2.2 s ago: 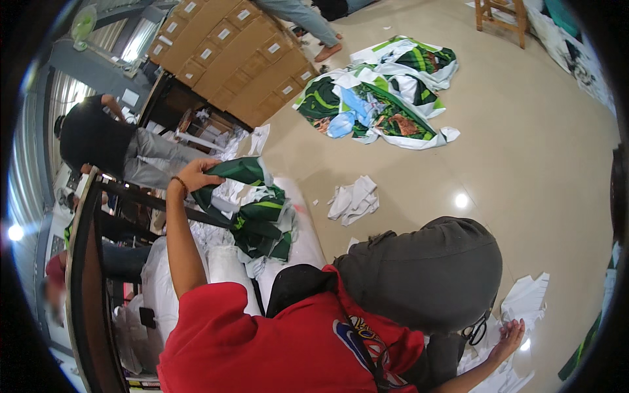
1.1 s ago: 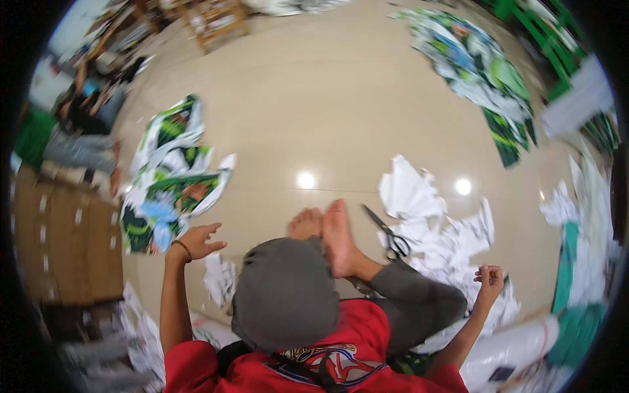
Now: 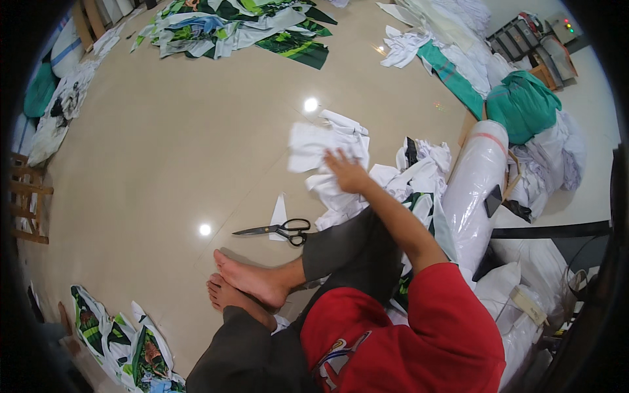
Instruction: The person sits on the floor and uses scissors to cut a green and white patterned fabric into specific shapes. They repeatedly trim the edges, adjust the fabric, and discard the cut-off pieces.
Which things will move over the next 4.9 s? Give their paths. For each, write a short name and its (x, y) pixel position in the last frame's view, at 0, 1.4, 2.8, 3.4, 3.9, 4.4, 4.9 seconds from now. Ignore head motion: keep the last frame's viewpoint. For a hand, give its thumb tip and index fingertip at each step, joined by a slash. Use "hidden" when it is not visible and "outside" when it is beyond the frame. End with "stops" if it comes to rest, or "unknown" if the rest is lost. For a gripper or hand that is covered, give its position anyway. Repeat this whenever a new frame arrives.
smaller black-handled scissors: hidden (400, 168) (408, 149) (364, 139) (471, 173) (479, 240) (479, 246)
long green and white fabric with leaf-print sleeve panels: (421, 228) (421, 228) (421, 228) (421, 228) (421, 228) (421, 228) (442, 271)
bunch of white fabric offcuts: (322, 152) (368, 164) (370, 161) (401, 155) (425, 171) stops
left hand: (232, 320)/(228, 319) (249, 300)/(245, 295) (253, 291)/(250, 285) (256, 288)/(254, 280) (241, 282)/(240, 274) (236, 288)/(234, 276) (235, 291)/(231, 277)
right hand: (342, 178)/(328, 158) (401, 173)/(405, 161) (411, 158)/(409, 154) (372, 155)/(374, 138) (461, 180)/(469, 166) (472, 248)/(480, 229) (449, 283)/(455, 269)

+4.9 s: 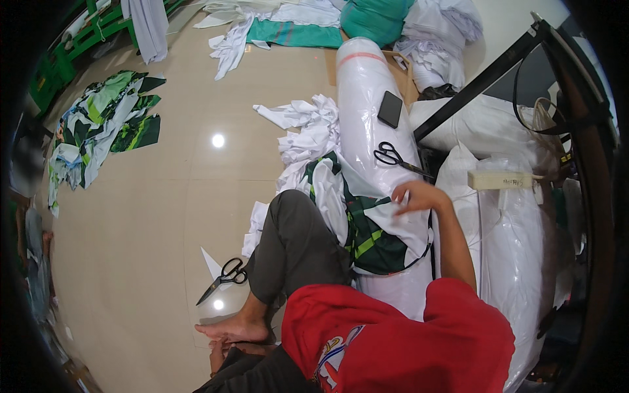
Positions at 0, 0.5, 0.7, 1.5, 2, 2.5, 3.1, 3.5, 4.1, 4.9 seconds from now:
long green and white fabric with leaf-print sleeve panels: (369, 221) (364, 229) (273, 223) (199, 369) (160, 338) (159, 323) (163, 365) (169, 377) (127, 340) (172, 315)
left hand: (237, 345)/(228, 336) (222, 334)/(216, 321) (201, 315)/(188, 286) unknown
right hand: (401, 216)/(399, 199) (340, 163)/(328, 165) (147, 247)/(132, 244) (233, 276)/(225, 277) (191, 271)/(188, 262) (222, 268)/(217, 264) (229, 311)/(216, 313) (249, 255)/(241, 261) (119, 141)/(115, 130) (212, 242)/(202, 236)

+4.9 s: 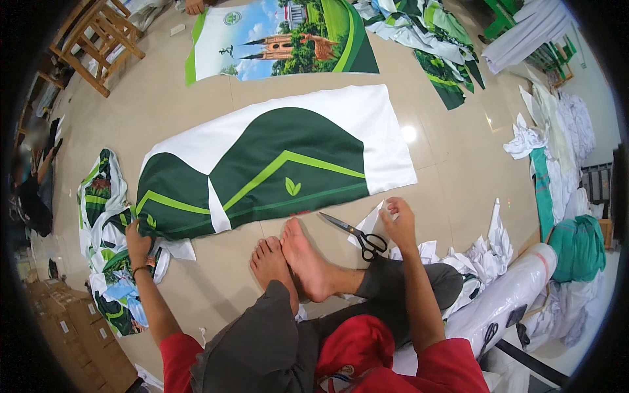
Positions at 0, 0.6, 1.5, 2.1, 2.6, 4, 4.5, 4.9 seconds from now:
large black tailor's scissors: (359, 235) (359, 235) (377, 217) (370, 251) (362, 236) (360, 235) (361, 234) (351, 231)
long green and white fabric with leaf-print sleeve panels: (270, 165) (264, 170) (261, 175) stops
small triangular white fabric scrap: (369, 222) (464, 218) (469, 225) stops
left hand: (142, 236)/(137, 219) (229, 213)/(205, 194) (229, 227)/(202, 207) (271, 221)/(262, 206) (342, 248)/(337, 229) stops
right hand: (390, 208)/(392, 194) (414, 230)/(414, 227) (385, 233)/(380, 225) (388, 260)/(379, 261) (371, 248)/(370, 247) (370, 246)/(365, 246) (372, 240)/(364, 241) (363, 235)/(353, 236)

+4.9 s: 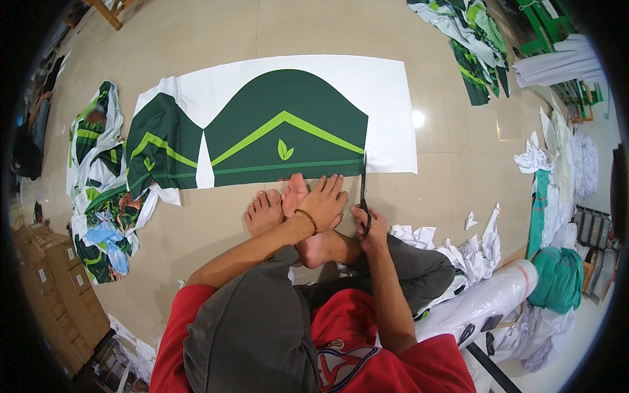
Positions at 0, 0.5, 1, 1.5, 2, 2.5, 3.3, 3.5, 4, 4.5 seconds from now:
large black tailor's scissors: (364, 198) (361, 197) (361, 188) (364, 177) (368, 165) (371, 156) (403, 149) (403, 174) (390, 207) (399, 204)
long green and white fabric with leaf-print sleeve panels: (270, 124) (270, 124) (270, 124) (270, 124) (270, 124) (270, 124) (266, 131) (271, 142) (277, 147) (274, 147)
left hand: (340, 215)/(341, 193) (339, 214)/(342, 194) (339, 215)/(342, 193) (340, 214)/(343, 193) (340, 214)/(342, 195) (341, 214)/(342, 194) (341, 218)/(340, 203) (341, 224)/(336, 214) (341, 221)/(340, 209) (341, 221)/(337, 213)
right hand: (367, 206)/(356, 205) (360, 208)/(351, 206) (361, 198)/(351, 197) (355, 196)/(354, 187) (365, 176)/(356, 177) (366, 167)/(362, 160) (401, 155)/(399, 159) (398, 184)/(395, 188) (396, 218)/(391, 220) (409, 212)/(401, 215)

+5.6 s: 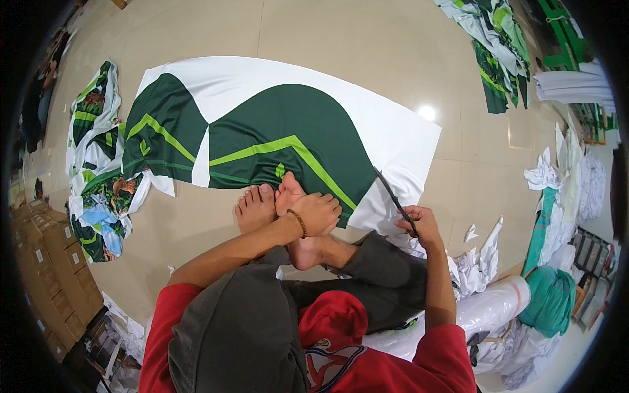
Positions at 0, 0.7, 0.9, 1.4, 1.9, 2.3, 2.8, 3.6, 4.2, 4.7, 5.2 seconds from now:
large black tailor's scissors: (398, 204) (396, 203) (394, 201) (397, 203) (392, 200) (389, 197) (383, 185) (378, 168) (378, 152) (374, 139) (373, 132)
right hand: (401, 218)/(398, 214) (399, 217)/(394, 214) (400, 214)/(393, 212) (400, 218)/(396, 214) (396, 216)/(393, 213) (393, 208)/(388, 208) (390, 198)/(381, 197) (392, 178)/(378, 180) (392, 160)/(377, 162) (385, 144)/(375, 151) (379, 137)/(374, 142)

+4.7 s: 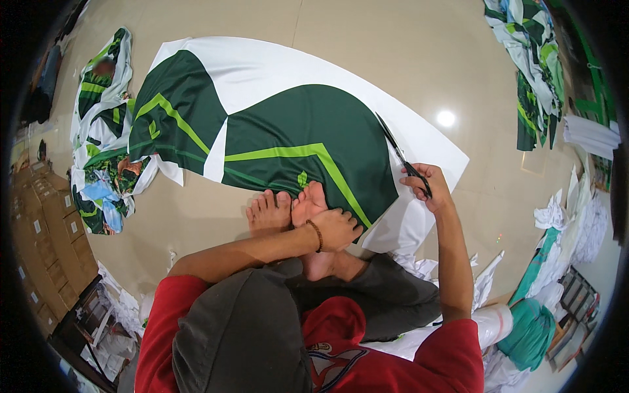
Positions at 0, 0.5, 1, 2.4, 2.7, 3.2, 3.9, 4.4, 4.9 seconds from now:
large black tailor's scissors: (403, 159) (404, 151) (405, 143) (393, 110) (388, 104) (379, 94) (380, 159) (498, 141) (461, 185)
long green and white fabric with leaf-print sleeve panels: (293, 137) (290, 139) (289, 140) (288, 143) (288, 144) (288, 144) (283, 135) (351, 127) (359, 139)
left hand: (348, 241)/(355, 229) (348, 243)/(356, 230) (350, 244)/(357, 231) (351, 243)/(353, 236) (352, 244)/(351, 236) (351, 245)/(352, 237) (221, 101)/(207, 82) (312, 130)/(311, 102) (299, 172)/(290, 123)
right hand: (414, 168)/(402, 170) (409, 160)/(402, 161) (411, 155)/(407, 153) (399, 131)/(403, 121) (395, 126)/(400, 116) (390, 114)/(393, 101) (372, 180)/(393, 155) (487, 160)/(501, 148) (450, 197)/(466, 190)

